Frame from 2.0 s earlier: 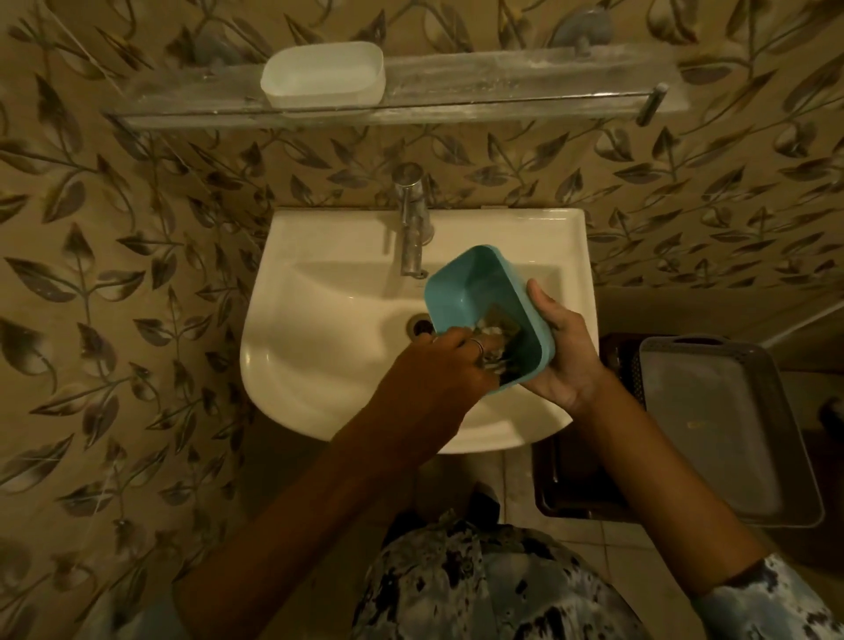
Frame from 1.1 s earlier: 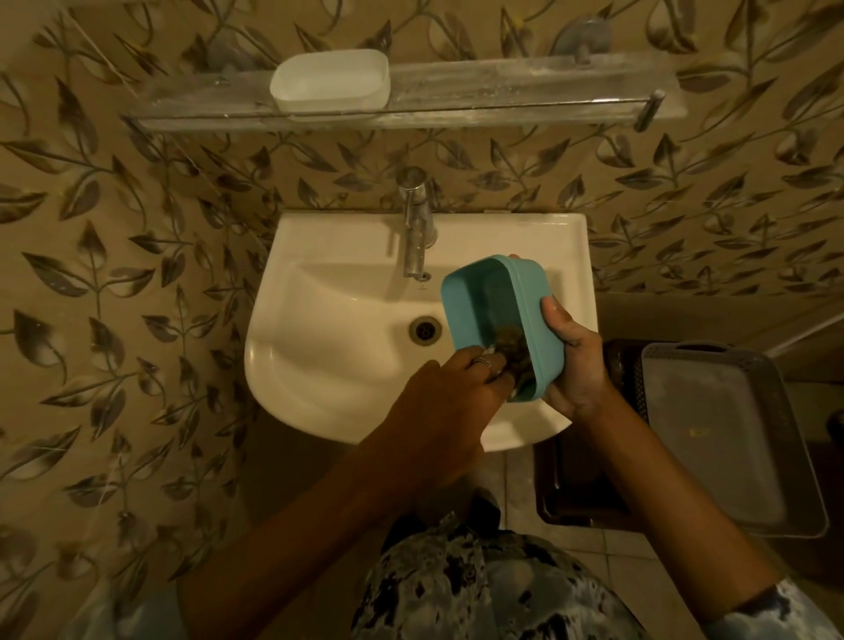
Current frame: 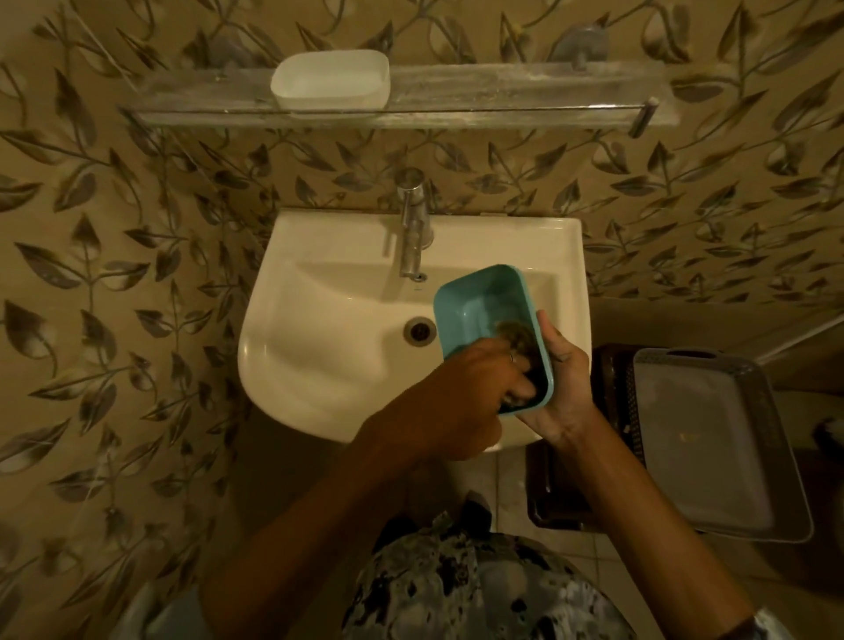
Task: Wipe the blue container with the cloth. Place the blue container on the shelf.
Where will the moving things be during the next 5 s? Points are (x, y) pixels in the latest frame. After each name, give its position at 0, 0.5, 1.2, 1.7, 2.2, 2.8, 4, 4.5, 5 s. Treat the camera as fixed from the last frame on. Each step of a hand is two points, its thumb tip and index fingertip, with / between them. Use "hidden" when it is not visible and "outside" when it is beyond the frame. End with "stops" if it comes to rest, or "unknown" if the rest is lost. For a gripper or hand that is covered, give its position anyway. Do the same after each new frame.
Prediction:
blue plastic container: (493, 333) (494, 352) (521, 334) (503, 320) (475, 383) (500, 360) (503, 333) (489, 314) (463, 122)
checkered cloth: (517, 356) (500, 357) (473, 358) (458, 283) (428, 329) (447, 390) (334, 240) (366, 221) (358, 197)
left hand: (489, 406)/(527, 397) (500, 398)/(497, 371) (467, 357)/(487, 306) (487, 324)/(476, 270) (424, 301)/(443, 310) (443, 350)/(465, 361) (338, 219)/(340, 226) (371, 240)/(362, 221) (412, 184)/(381, 115)
right hand: (533, 314)/(480, 316) (528, 334)/(488, 330) (546, 315)/(522, 303) (494, 322)/(493, 280) (489, 361)/(484, 307) (519, 361)/(533, 300) (508, 342)/(552, 296) (494, 341)/(540, 296) (485, 171)/(551, 100)

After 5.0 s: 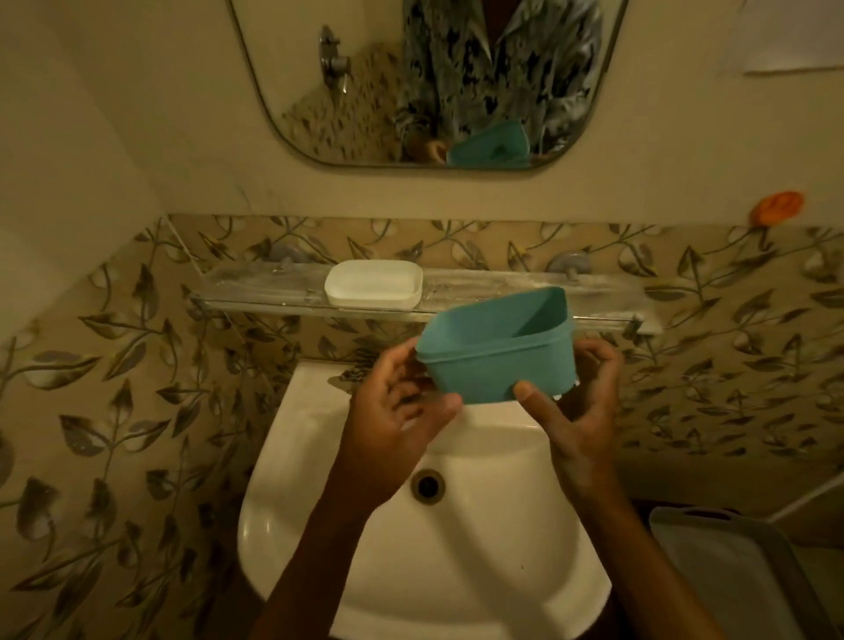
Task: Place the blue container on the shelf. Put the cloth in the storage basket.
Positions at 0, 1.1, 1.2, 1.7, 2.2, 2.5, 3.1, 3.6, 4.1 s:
blue plastic container: (498, 347) (473, 274) stops
checkered cloth: (356, 376) (356, 376) (356, 376) (356, 376) (389, 369) (384, 397) (227, 633) outside outside
left hand: (460, 401)/(430, 337) (436, 289)/(428, 261) (437, 293)/(425, 267) (371, 410)/(364, 395) (389, 419)/(384, 400) (355, 394)/(362, 398) (349, 387)/(378, 381) (482, 512)/(496, 513) outside
right hand: (521, 392)/(570, 339) (499, 310)/(512, 265) (500, 312)/(512, 266) (524, 442)/(530, 408) (496, 527)/(505, 483) (471, 505)/(478, 474) (425, 472)/(418, 424) (567, 486)/(562, 531) (788, 587)/(764, 628)

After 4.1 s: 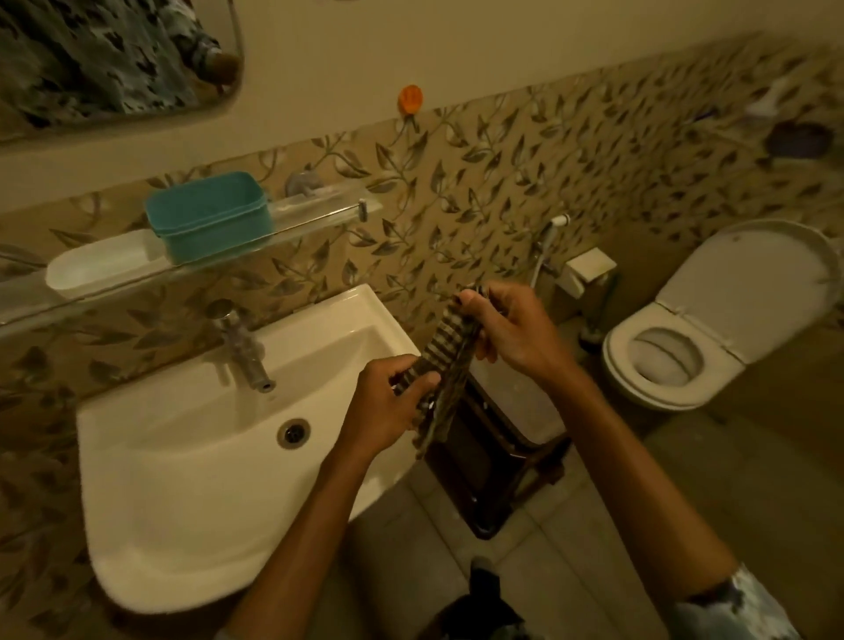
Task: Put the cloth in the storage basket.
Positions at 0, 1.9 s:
checkered cloth: (444, 369) (529, 358)
left hand: (438, 372)/(433, 383) (542, 415)/(534, 422)
right hand: (463, 290)/(468, 321) (566, 395)/(561, 390)

